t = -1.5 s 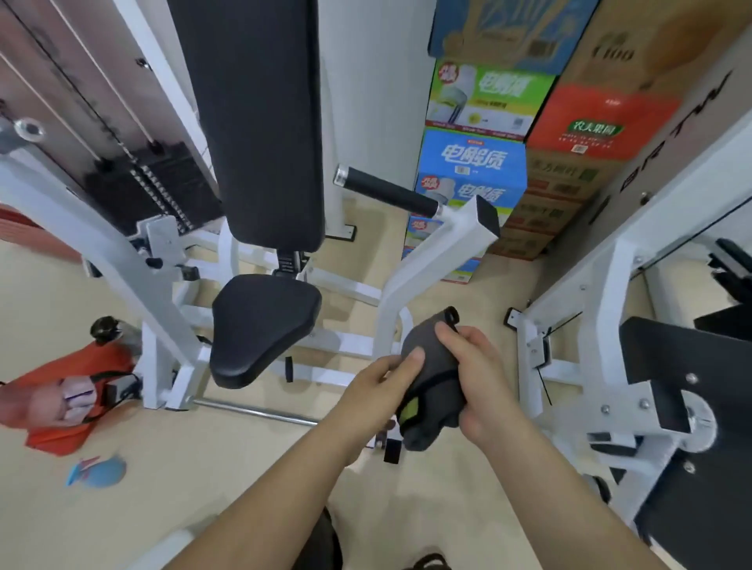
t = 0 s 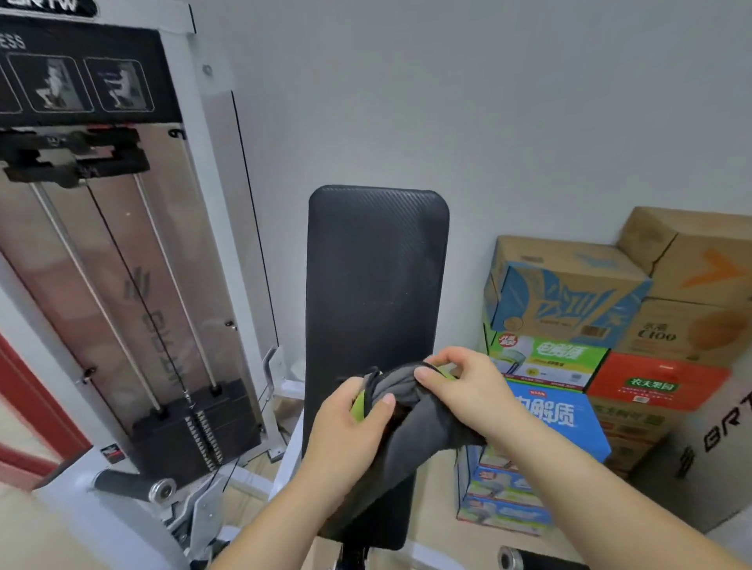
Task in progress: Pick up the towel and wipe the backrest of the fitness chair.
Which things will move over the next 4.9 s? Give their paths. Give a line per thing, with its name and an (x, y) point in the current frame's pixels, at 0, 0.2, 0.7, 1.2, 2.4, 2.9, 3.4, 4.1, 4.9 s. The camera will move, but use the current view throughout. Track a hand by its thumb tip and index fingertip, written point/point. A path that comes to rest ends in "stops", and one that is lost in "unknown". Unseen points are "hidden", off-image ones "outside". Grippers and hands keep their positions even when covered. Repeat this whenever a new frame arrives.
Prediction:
gray and green towel: (405, 433) (339, 384) (329, 253) (352, 241) (355, 238) (348, 245) (403, 242) (343, 301) (340, 282)
left hand: (388, 389)/(394, 387) (314, 333)/(319, 322) (363, 257)/(373, 234) (385, 249)/(383, 224) (361, 203)/(366, 177) (360, 200)/(362, 184) (423, 211)/(436, 193) (350, 278)/(371, 255) (347, 274)/(351, 234)
right hand: (418, 365)/(420, 365) (409, 304)/(408, 291) (423, 202)/(428, 187) (428, 200)/(432, 190) (427, 198)/(428, 193) (425, 198)/(426, 188) (463, 233)/(448, 240) (434, 246)/(449, 248) (432, 246)/(445, 248)

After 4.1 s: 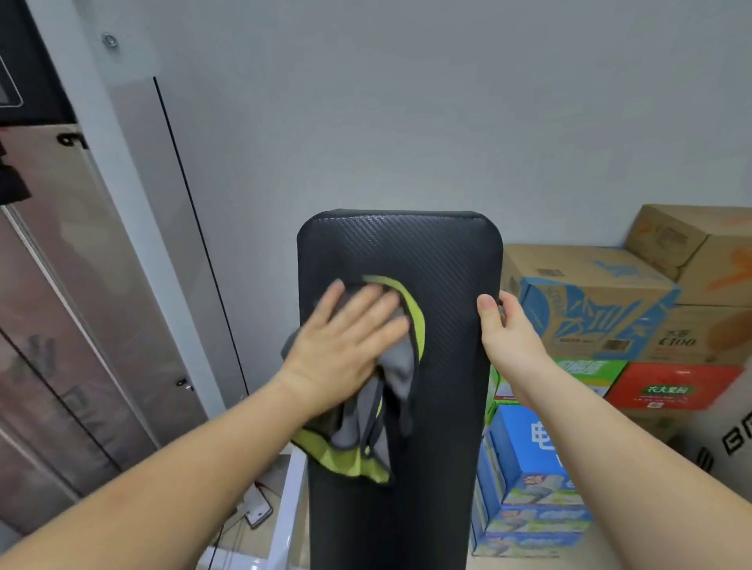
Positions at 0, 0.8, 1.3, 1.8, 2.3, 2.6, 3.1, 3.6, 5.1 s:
gray and green towel: (364, 382) (356, 355) (430, 293) (403, 472) (379, 385) (368, 448) (368, 483) (364, 439) outside
left hand: (368, 345)/(395, 309) (362, 339)/(365, 284) (455, 254)/(466, 200) (427, 476)/(461, 443) (391, 379)/(401, 325) (374, 413)/(405, 386) (369, 486)/(389, 439) (361, 426)/(358, 386) outside/(366, 559)
right hand: (486, 292)/(495, 287) (484, 292)/(489, 288) (524, 327)/(516, 319) (513, 400)/(507, 390) (466, 362)/(481, 352) (467, 363)/(485, 350) (448, 411)/(468, 402) (435, 478)/(458, 452) (430, 567)/(444, 545)

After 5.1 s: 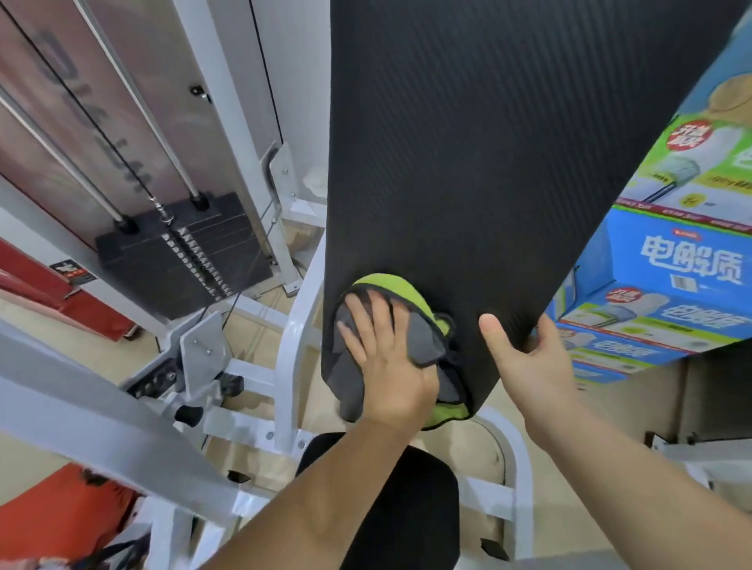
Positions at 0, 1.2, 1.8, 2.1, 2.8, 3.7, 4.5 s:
gray and green towel: (397, 350) (429, 353) (405, 396) (412, 340) (377, 317) (334, 403) outside
left hand: (423, 352)/(400, 286) (428, 343)/(474, 337) (390, 406)/(434, 412) (404, 327)/(455, 315) (359, 313)/(411, 285) (328, 387)/(330, 356) outside
right hand: (489, 311)/(511, 301) (525, 370)/(511, 377) (525, 351)/(502, 356) (536, 331)/(522, 334) (526, 342)/(546, 339) (450, 367)/(487, 359) unknown

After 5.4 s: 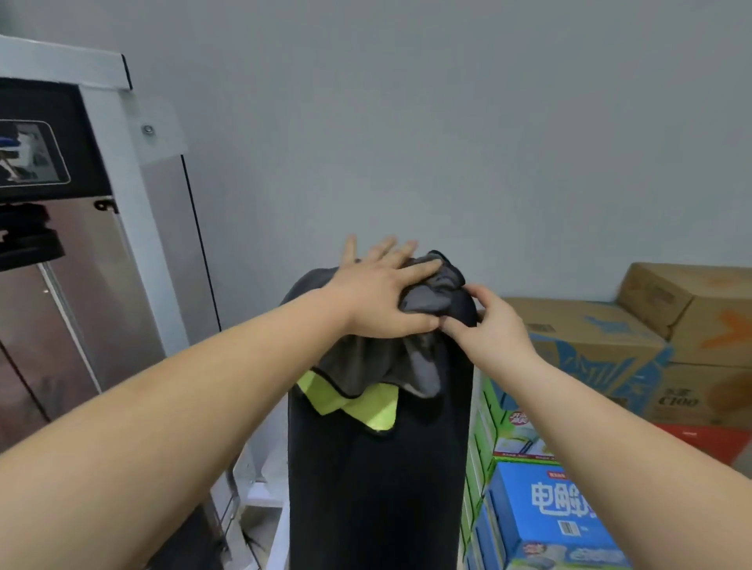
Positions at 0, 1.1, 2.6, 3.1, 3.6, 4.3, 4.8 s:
gray and green towel: (376, 341) (408, 496) outside outside outside outside outside
left hand: (431, 318)/(431, 265) (472, 559)/(463, 521) outside outside outside outside outside
right hand: (442, 316)/(458, 283) (524, 510)/(506, 505) outside outside outside outside outside

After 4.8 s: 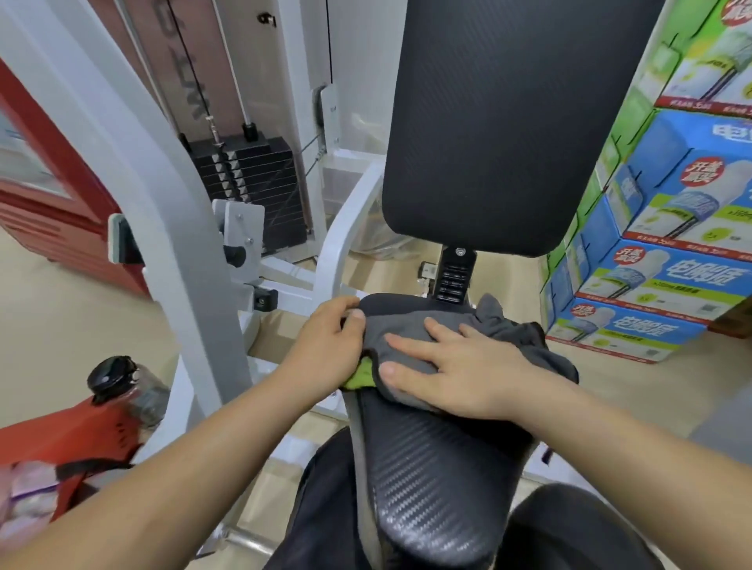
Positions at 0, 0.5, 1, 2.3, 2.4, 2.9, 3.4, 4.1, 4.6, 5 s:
gray and green towel: (447, 347) (428, 336) (409, 308) (448, 426) (431, 389) (389, 338) (416, 474) (549, 410) (515, 356) (462, 321)
left hand: (358, 310)/(361, 299) (368, 349)/(350, 336) (371, 352)/(350, 358) (356, 334)/(353, 348) (321, 347)/(345, 339) (275, 373)/(291, 326) (328, 326)/(368, 298) (441, 357)/(450, 342) (415, 350)/(414, 323) (346, 361)/(345, 332)
right hand: (382, 362)/(385, 329) (401, 361)/(393, 332) (393, 323)/(391, 303) (363, 435)/(344, 377) (353, 396)/(343, 348) (316, 370)/(317, 356) outside/(367, 565) (517, 412)/(521, 383) (463, 304)/(457, 314) (393, 331)/(382, 321)

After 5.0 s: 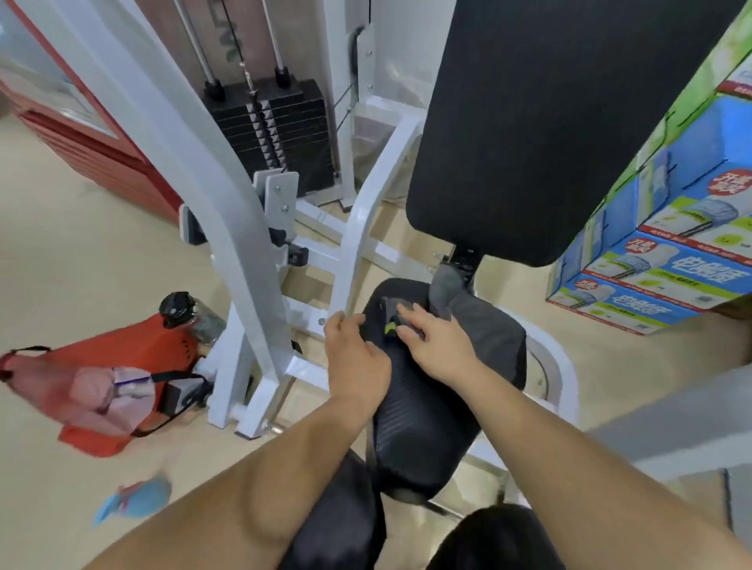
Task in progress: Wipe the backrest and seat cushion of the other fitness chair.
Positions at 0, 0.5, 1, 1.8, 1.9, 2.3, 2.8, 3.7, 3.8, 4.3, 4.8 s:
gray and green towel: (458, 323) outside hidden hidden hidden hidden hidden hidden hidden hidden hidden
left hand: (366, 348)/(366, 322) (588, 445)/(597, 490) unknown
right hand: (403, 326)/(396, 312) (614, 461)/(557, 459) unknown

